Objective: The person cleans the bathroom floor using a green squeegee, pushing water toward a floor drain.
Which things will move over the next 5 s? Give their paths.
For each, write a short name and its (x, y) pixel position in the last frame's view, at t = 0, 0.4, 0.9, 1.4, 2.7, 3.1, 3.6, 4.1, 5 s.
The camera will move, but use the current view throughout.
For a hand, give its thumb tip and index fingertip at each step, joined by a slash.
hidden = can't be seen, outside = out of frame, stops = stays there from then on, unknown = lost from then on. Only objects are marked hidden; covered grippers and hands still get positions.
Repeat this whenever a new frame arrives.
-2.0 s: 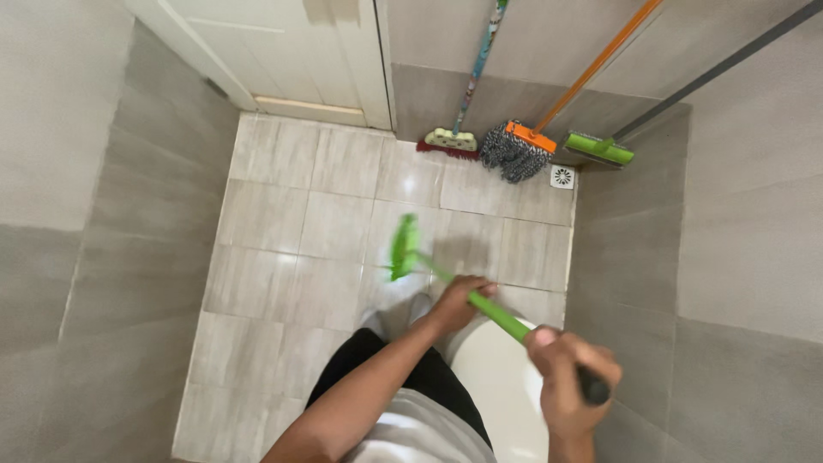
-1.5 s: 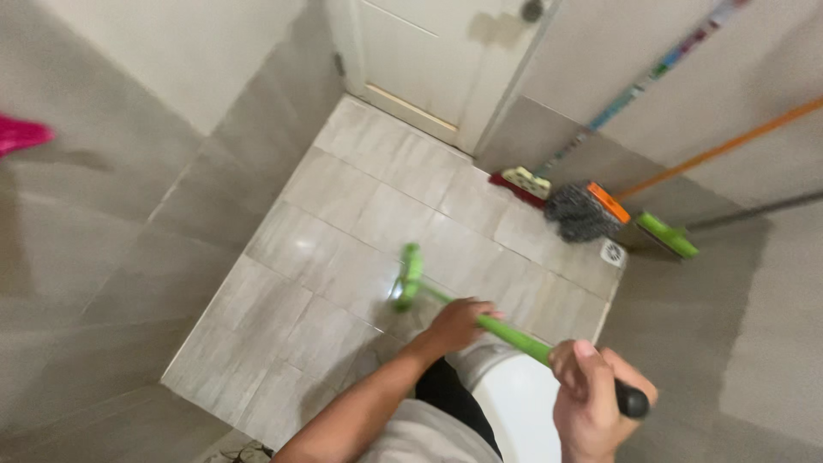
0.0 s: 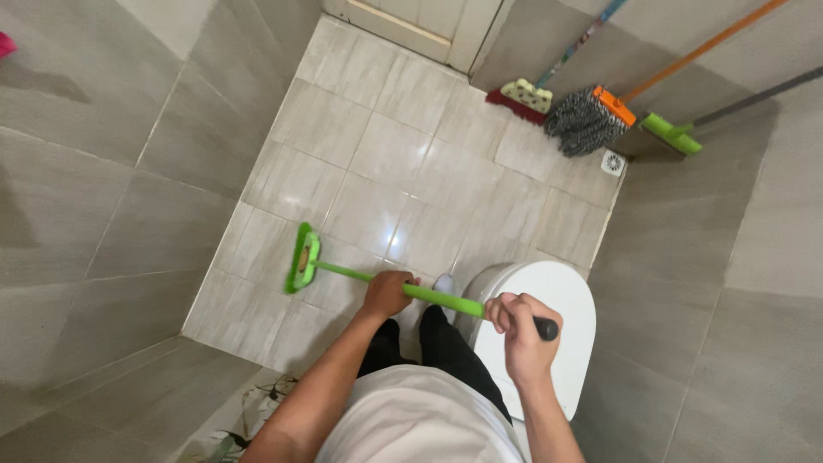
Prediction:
green long-handled floor brush with black tip: (422, 293) (482, 272) (464, 277) (529, 310) (634, 236) (584, 209) (537, 173) (684, 169) (710, 155)
left hand: (420, 281)/(412, 288) (501, 256)/(486, 263) (460, 264)/(457, 268) (524, 291)/(513, 293) (624, 239)/(604, 243) (556, 212)/(558, 207) (515, 177)/(504, 181) (647, 178)/(639, 179) (651, 168)/(654, 161)
right hand: (511, 298)/(513, 329) (490, 328)/(491, 344) (585, 302)/(561, 329) (588, 368)/(583, 369) (689, 262)/(680, 280) (719, 236)/(701, 267) (653, 175)/(647, 202) outside outside

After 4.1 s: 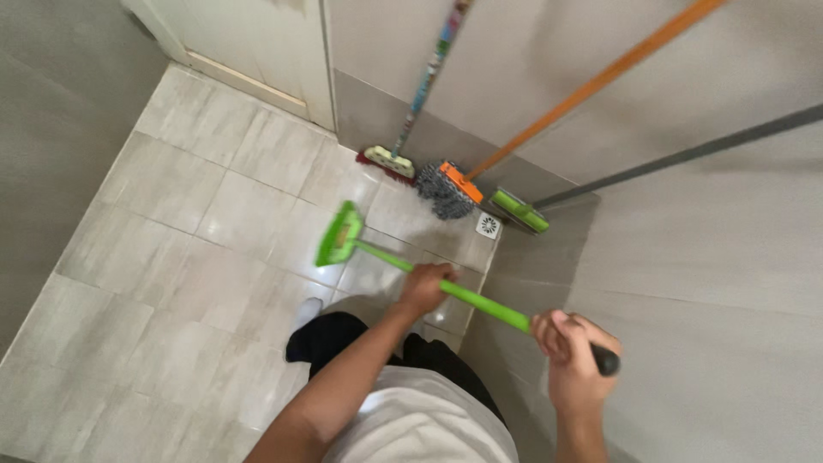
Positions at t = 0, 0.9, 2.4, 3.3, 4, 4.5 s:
green long-handled floor brush with black tip: (457, 291) (486, 271) (533, 290) (392, 307) (353, 357) (240, 324)
left hand: (456, 280)/(450, 280) (464, 267)/(467, 259) (523, 282)/(522, 266) (383, 296)/(385, 284) (378, 338)/(380, 322) (279, 299)/(275, 288)
right hand: (561, 319)/(566, 356) (617, 280)/(617, 310) (647, 317)/(656, 350) (478, 322)/(481, 350) (395, 391)/(408, 441) (249, 373)/(252, 401)

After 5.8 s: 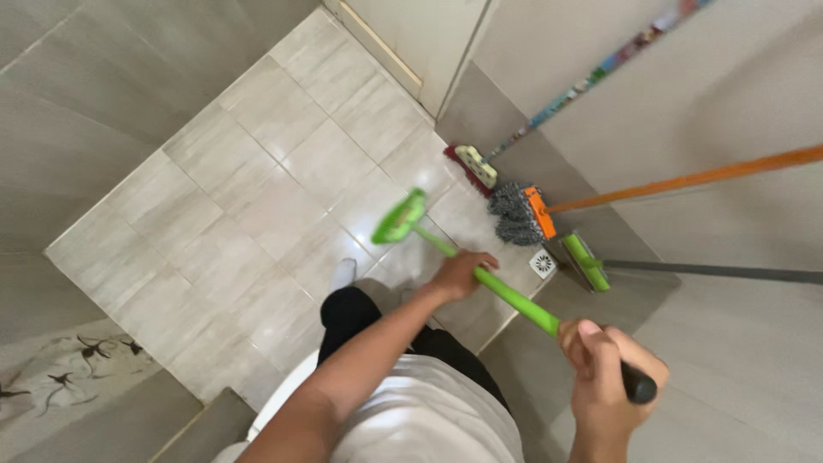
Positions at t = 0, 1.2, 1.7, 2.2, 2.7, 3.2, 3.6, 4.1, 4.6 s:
green long-handled floor brush with black tip: (492, 282) (544, 317) (356, 250) (421, 274) (451, 266) (422, 257) (550, 331) (543, 299) (428, 264)
left hand: (480, 278)/(493, 268) (529, 313)/(528, 298) (350, 249)/(354, 239) (421, 270)/(431, 266) (452, 268)/(456, 253) (405, 252)/(413, 250) (533, 319)/(533, 317) (507, 290)/(509, 273) (423, 259)/(425, 248)
right hand: (588, 331)/(587, 374) (611, 328)/(610, 361) (422, 277)/(409, 278) (487, 318)/(478, 352) (555, 331)/(529, 369) (529, 294)/(520, 330) (626, 401)/(625, 429) (714, 369)/(690, 403) (507, 288)/(494, 315)

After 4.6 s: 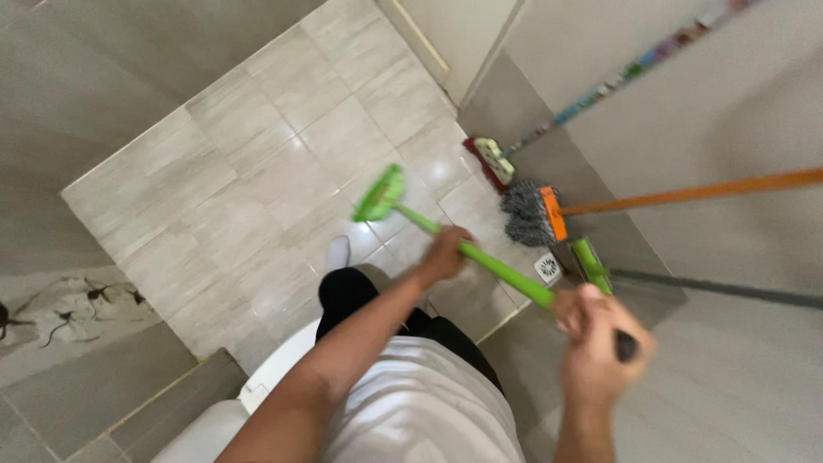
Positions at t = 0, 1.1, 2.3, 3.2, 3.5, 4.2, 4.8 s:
green long-handled floor brush with black tip: (482, 258) (407, 241) (446, 239) (398, 219) (446, 229) (408, 211) (406, 228)
left hand: (467, 252)/(470, 241) (409, 238)/(413, 226) (445, 237)/(444, 224) (388, 221)/(390, 203) (443, 234)/(448, 216) (392, 213)/(397, 195) (419, 231)/(419, 230)
right hand: (592, 294)/(574, 322) (480, 277)/(465, 307) (539, 268)/(525, 306) (467, 247)/(455, 267) (502, 258)/(497, 298) (496, 241)/(486, 265) (415, 252)/(412, 273)

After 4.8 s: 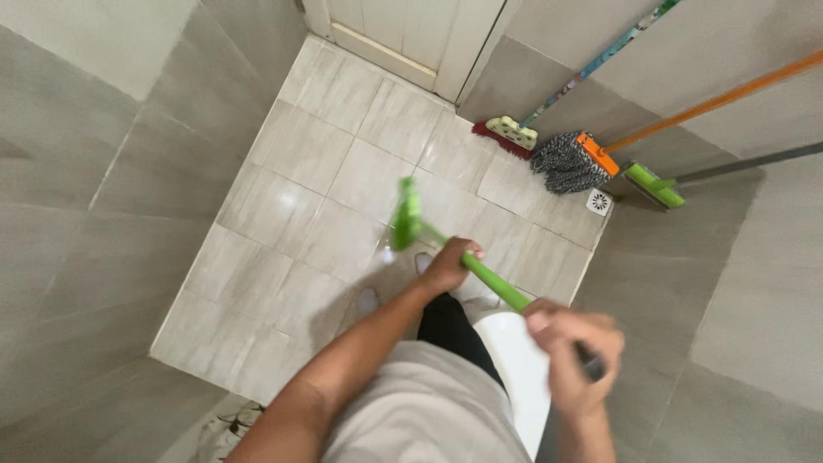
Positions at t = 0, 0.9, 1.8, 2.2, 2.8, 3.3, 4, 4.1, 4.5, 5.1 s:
green long-handled floor brush with black tip: (481, 271) (416, 280) (415, 269) (451, 286) (490, 302) (442, 296) (478, 313) (456, 307) (434, 317) (430, 320)
left hand: (477, 257)/(476, 255) (401, 272)/(410, 267) (407, 259)/(409, 253) (457, 268)/(457, 264) (485, 285)/(474, 282) (425, 283)/(436, 276) (473, 295)/(455, 299) (446, 292)/(438, 293) (432, 296)/(434, 291) (430, 300)/(424, 297)
right hand: (541, 322)/(545, 344) (497, 300)/(501, 330) (500, 294)/(488, 314) (514, 336)/(516, 368) (565, 351)/(558, 386) (543, 327)/(540, 362) (587, 379)/(575, 414) (560, 350)/(552, 387) (504, 358)/(506, 404) (515, 374)/(507, 408)

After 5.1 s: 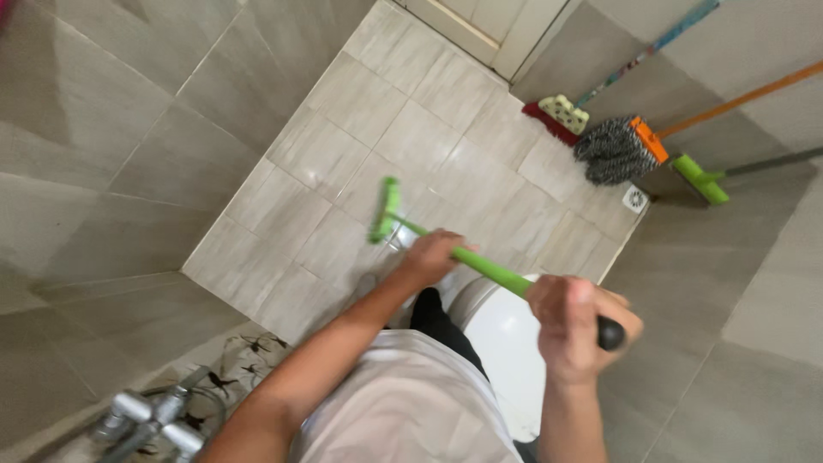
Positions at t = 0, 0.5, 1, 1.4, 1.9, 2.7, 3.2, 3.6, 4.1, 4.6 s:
green long-handled floor brush with black tip: (476, 262) (448, 271) (486, 269) (405, 253) (460, 277) (343, 296) (419, 355) (456, 365) (416, 289) (476, 281)
left hand: (468, 254)/(462, 252) (446, 266)/(453, 255) (495, 258)/(482, 258) (401, 245)/(398, 247) (465, 268)/(464, 268) (361, 277)/(357, 276) (436, 333)/(449, 316) (457, 342)/(476, 325) (412, 277)/(426, 272) (476, 282)/(491, 282)
right hand: (585, 292)/(564, 332) (540, 296)/(527, 337) (530, 328)/(529, 335) (516, 259)/(497, 302) (484, 310)/(483, 339) (368, 340)/(376, 361) (413, 426)/(418, 443) (469, 440)/(468, 450) (480, 325)/(473, 353) (473, 306)/(481, 330)

